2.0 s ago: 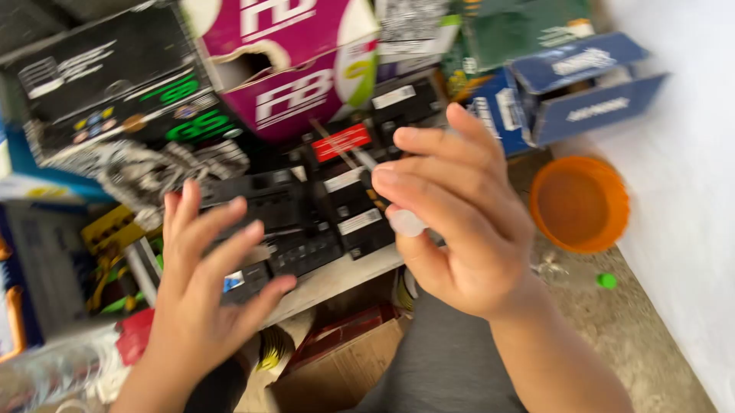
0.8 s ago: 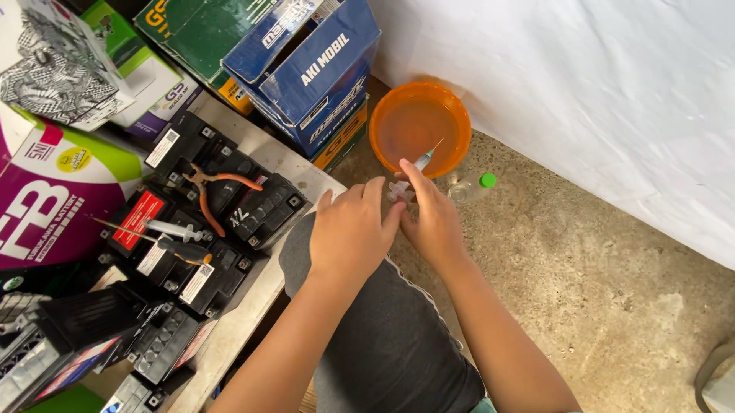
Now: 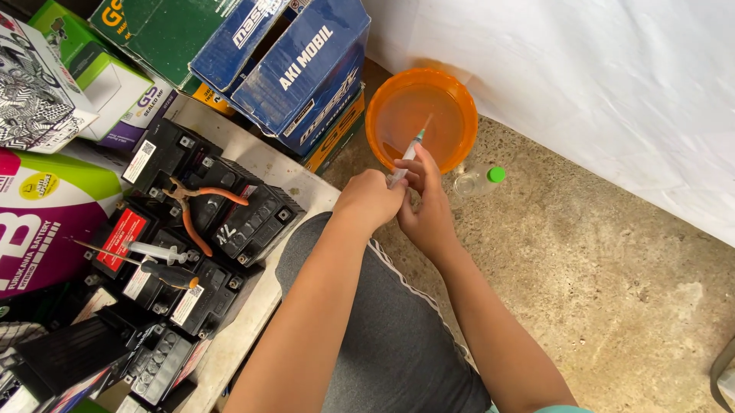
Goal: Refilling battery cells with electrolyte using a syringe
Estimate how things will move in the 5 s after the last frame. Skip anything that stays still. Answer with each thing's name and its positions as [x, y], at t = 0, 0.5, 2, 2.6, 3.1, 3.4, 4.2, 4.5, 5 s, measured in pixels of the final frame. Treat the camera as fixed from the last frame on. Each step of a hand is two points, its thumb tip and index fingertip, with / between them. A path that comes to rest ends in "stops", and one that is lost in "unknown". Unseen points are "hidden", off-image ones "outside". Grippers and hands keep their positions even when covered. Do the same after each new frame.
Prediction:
left hand: [401, 186]/[386, 195] [393, 182]/[383, 187] [401, 171]/[395, 183] [393, 171]/[386, 176] [383, 185]/[380, 181] [384, 178]/[378, 183] [380, 179]/[382, 191] stops
right hand: [406, 187]/[421, 142] [411, 174]/[391, 173] [404, 160]/[389, 163] [399, 157]/[385, 160] [395, 157]/[382, 160] stops

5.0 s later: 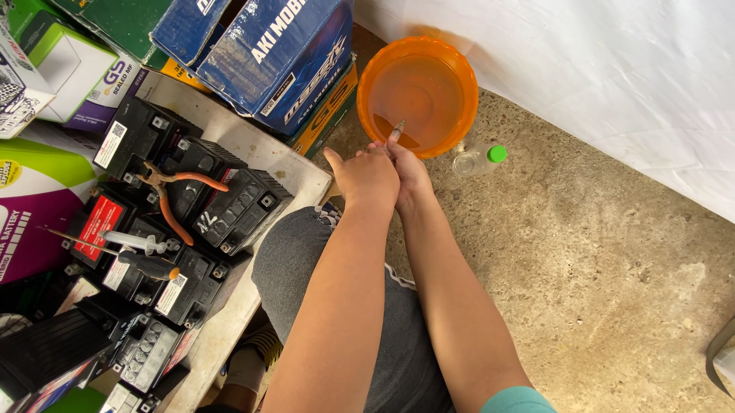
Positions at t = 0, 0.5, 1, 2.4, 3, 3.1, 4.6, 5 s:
left hand: [376, 163]/[376, 166] [375, 170]/[374, 169] [379, 169]/[371, 168] [379, 173]/[369, 179] stops
right hand: [388, 134]/[374, 139] [392, 130]/[378, 136] [394, 126]/[380, 133] [401, 124]/[389, 131] stops

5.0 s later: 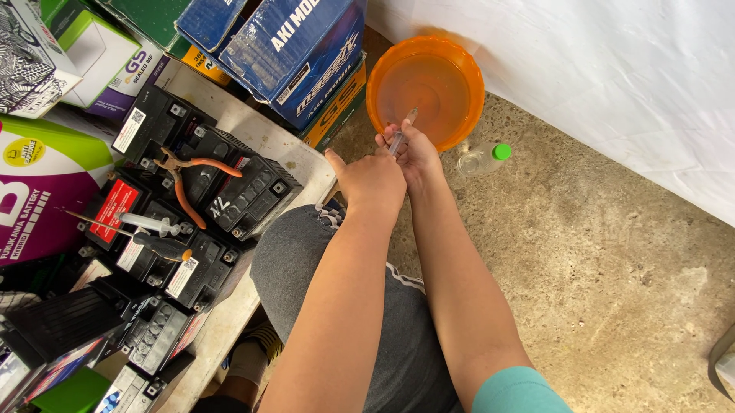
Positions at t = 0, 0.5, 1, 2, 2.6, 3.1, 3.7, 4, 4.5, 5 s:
clear plastic syringe with green needle hub: [400, 135] [400, 136] [400, 134] [399, 135] [396, 135] [321, 168] [108, 364] outside outside outside
left hand: [387, 163]/[377, 172] [386, 163]/[378, 173] [387, 161]/[379, 172] [384, 163]/[377, 172] [361, 168]/[368, 172] [301, 231]/[292, 214] outside outside outside outside
right hand: [408, 118]/[396, 126] [407, 119]/[395, 127] [408, 117]/[397, 126] [407, 116]/[394, 123] [407, 122]/[395, 125] [338, 160]/[330, 154] [144, 325]/[148, 329] outside outside outside

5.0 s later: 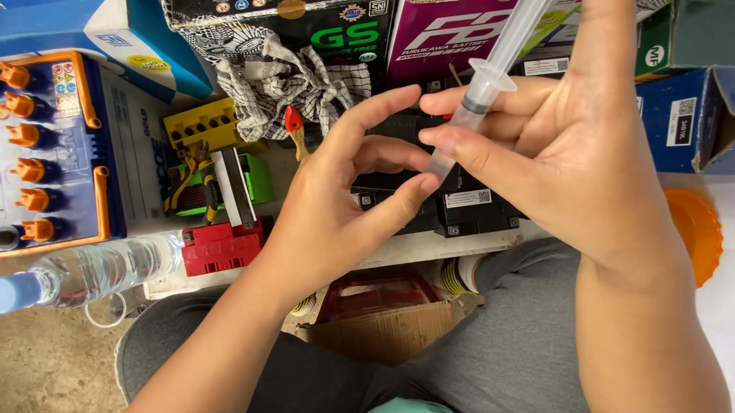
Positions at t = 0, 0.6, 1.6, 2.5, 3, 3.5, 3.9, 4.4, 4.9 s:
clear plastic syringe with green needle hub: [480, 98] [520, 76] [563, 47] [566, 55] [558, 71] [555, 72] [545, 79] [541, 81] [536, 83]
left hand: [432, 184]/[412, 94] [405, 148]/[381, 57] [349, 130]/[361, 87] [350, 131]/[366, 92] [350, 130]/[367, 95] [349, 131]/[367, 96] [350, 130]/[369, 99] stops
right hand: [440, 130]/outside [493, 88]/outside [528, 49]/[541, 76] [531, 55]/[528, 69] [534, 63]/[523, 83] [521, 68]/[515, 94] [517, 80]/[630, 3] [507, 90]/[636, 17] [510, 89]/[641, 20]

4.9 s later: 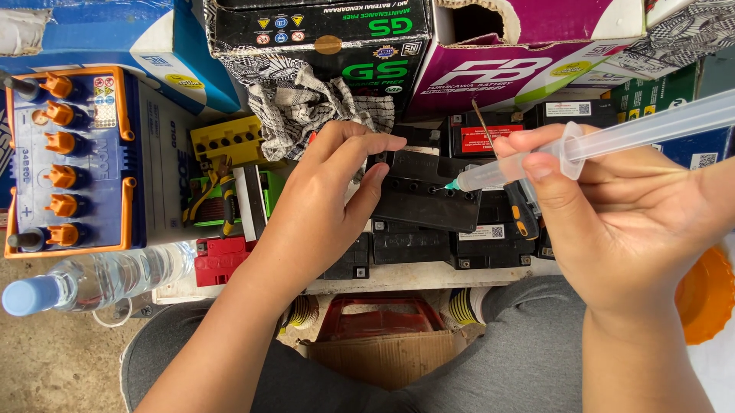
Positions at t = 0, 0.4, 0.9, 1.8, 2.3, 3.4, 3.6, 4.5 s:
right hand: [541, 149]/[684, 114] [537, 154]/[675, 131] [539, 150]/[665, 133] [527, 147]/[638, 121] [532, 148]/[662, 120] [533, 153]/[667, 135] [533, 154]/[669, 141] [535, 147]/[706, 114]

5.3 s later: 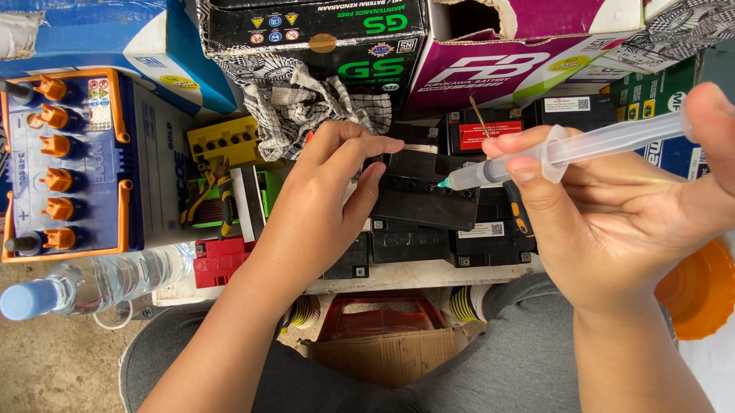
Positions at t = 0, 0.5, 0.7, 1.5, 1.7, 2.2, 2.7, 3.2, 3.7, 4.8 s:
clear plastic syringe with green needle hub: [554, 154] [553, 154] [552, 155] [550, 155] [550, 156] [548, 156] [546, 158] [545, 158] [542, 158] [538, 159]
right hand: [527, 149]/[689, 99] [529, 151]/[677, 117] [527, 153]/[674, 114] [529, 151]/[653, 129] [527, 150]/[654, 127] [527, 153]/[651, 124] [528, 159]/[647, 130] [530, 156]/[642, 131] [530, 155]/[640, 133] [527, 154]/[630, 143]

